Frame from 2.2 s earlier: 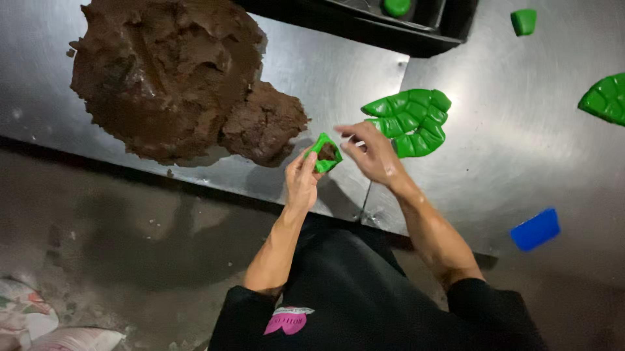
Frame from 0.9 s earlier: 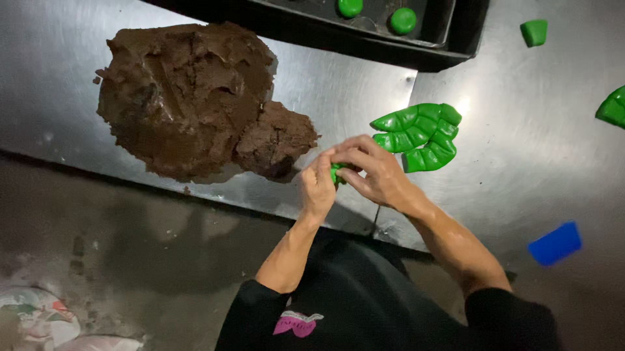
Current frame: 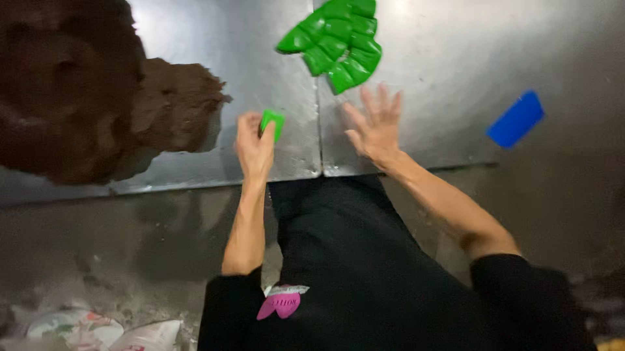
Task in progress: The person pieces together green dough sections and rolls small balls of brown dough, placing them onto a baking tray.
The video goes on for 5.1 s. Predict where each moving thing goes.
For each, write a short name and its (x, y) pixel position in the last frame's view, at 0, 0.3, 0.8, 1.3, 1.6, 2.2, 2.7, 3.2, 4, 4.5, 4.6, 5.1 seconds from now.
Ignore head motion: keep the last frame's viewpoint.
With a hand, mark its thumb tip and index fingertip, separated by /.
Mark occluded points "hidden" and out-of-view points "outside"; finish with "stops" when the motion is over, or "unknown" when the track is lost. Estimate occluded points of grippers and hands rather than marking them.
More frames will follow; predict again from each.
green dough piece: (340, 137) (364, 141) outside outside stops
green dough piece: (272, 124) (281, 109) (175, 154) (124, 132) (247, 109) (202, 165) (171, 132) (239, 117) (223, 127) (168, 123) (178, 126) (298, 134)
small lump of brown dough: hidden hidden hidden hidden hidden hidden (207, 111) (250, 111) hidden hidden hidden hidden
left hand: (273, 123)/(260, 115) (279, 106)/(278, 102) (175, 152)/(178, 139) (129, 136)/(130, 125) (242, 101)/(244, 107) (210, 167)/(209, 163) (175, 135)/(182, 124) (236, 119)/(239, 105) (243, 144)/(228, 115) (174, 107)/(207, 111) (170, 118)/(204, 105) (282, 121)/(314, 119)
right hand: (347, 130)/(346, 103) (355, 144)/(358, 124) outside (114, 65)/(106, 51) (258, 112)/(260, 112) (224, 124)/(202, 114) (215, 114)/(211, 109) (260, 125)/(240, 103) (251, 133)/(233, 127) (202, 142)/(181, 130) (216, 138)/(198, 128) (315, 157)/(303, 144)

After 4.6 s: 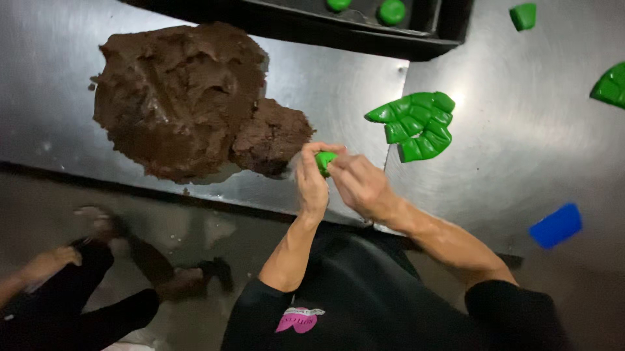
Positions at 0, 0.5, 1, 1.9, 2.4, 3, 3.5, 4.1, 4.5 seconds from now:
green dough piece: (325, 162) (387, 187) (421, 209) (416, 209) (263, 44) outside stops
green dough piece: (380, 114) (380, 114) (395, 110) (333, 176) (253, 184) (220, 142) (363, 174) (269, 186) (286, 149)
left hand: (305, 152)/(330, 150) (372, 175)/(396, 180) (394, 116)/(393, 105) (333, 175)/(322, 169) (249, 187)/(246, 179) (211, 151)/(212, 144) (350, 166)/(350, 175) (269, 190)/(265, 181) (281, 153)/(285, 146)
right hand: (334, 177)/(330, 166) (398, 213)/(394, 199) (429, 212)/(426, 198) (420, 217)/(419, 202) (266, 45)/(264, 31) (213, 113)/(207, 103) (370, 145)/(366, 165) (304, 122)/(297, 112) (319, 140)/(314, 133)

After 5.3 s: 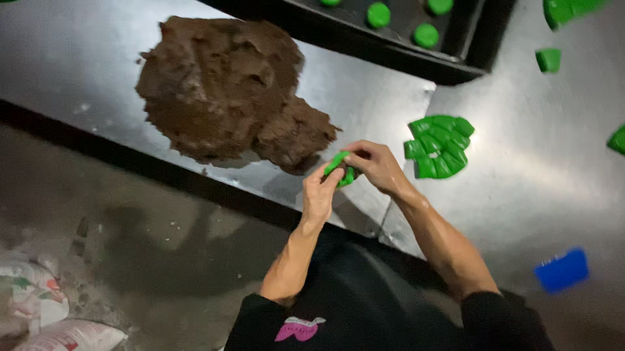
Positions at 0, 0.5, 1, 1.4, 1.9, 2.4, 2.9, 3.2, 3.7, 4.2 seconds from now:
green dough piece: (340, 168) (277, 152) (284, 162) (333, 191) (385, 180) (436, 216) (431, 220) (429, 222) (410, 48) outside
green dough piece: (425, 168) (425, 168) (425, 168) (425, 168) (425, 168) (425, 168) (425, 168) (428, 166) (328, 177) (304, 138)
left hand: (338, 170)/(341, 159) (279, 145)/(284, 137) (283, 141)/(308, 148) (334, 168)/(346, 170) (383, 158)/(396, 174) (362, 152)/(364, 148) (390, 161)/(386, 158) (434, 174)/(420, 167) (325, 180)/(322, 165) (297, 145)/(302, 139)
right hand: (349, 158)/(344, 151) (299, 158)/(291, 145) (310, 168)/(305, 158) (344, 199)/(341, 192) (385, 190)/(384, 177) (438, 216)/(442, 205) (401, 207)/(414, 188) (418, 228)/(429, 214) (417, 59)/(425, 54) (328, 116)/(329, 105)

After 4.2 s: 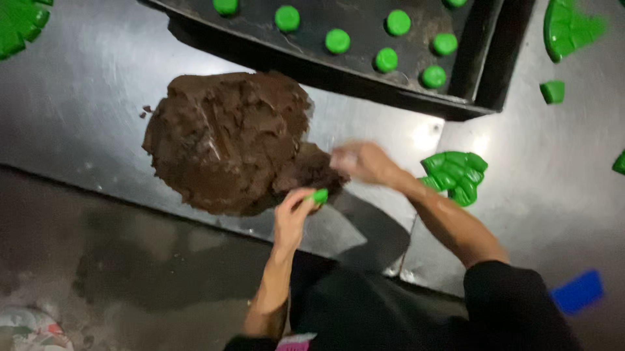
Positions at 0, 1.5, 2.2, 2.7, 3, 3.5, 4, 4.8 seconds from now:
green dough piece: (318, 197) (337, 200) (382, 229) (344, 231) (351, 219) (418, 255) (448, 268) (379, 133)
left hand: (310, 200)/(314, 193) (331, 200)/(338, 193) (377, 224)/(376, 209) (333, 216)/(340, 211) (338, 201)/(353, 207) (401, 235)/(417, 236) (330, 244)/(332, 234) (232, 139)/(192, 125)
right hand: (337, 164)/(337, 152) (357, 213)/(351, 192) (392, 217)/(388, 208) (351, 232)/(349, 218) (357, 233)/(356, 223) (422, 280)/(420, 261) (444, 256)/(447, 239) (386, 144)/(388, 128)

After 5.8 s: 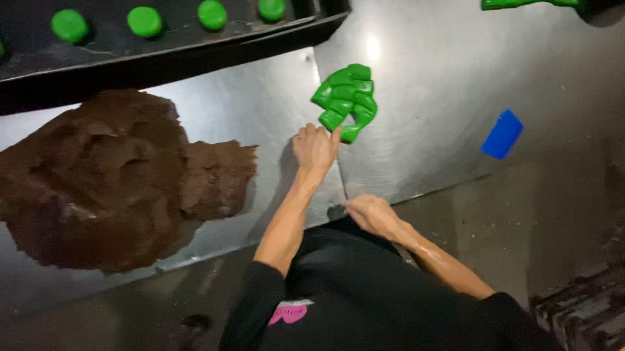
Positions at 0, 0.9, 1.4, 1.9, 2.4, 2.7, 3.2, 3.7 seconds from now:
green dough piece: (330, 119) (301, 292) (310, 184) (387, 245) outside outside outside outside
left hand: (339, 131)/(322, 135) (297, 306)/(295, 291) (320, 197)/(315, 179) (397, 252)/(399, 243) outside outside outside outside
right hand: (351, 211)/(345, 205) (330, 157)/(331, 129) (382, 251)/(382, 244) outside outside outside outside outside

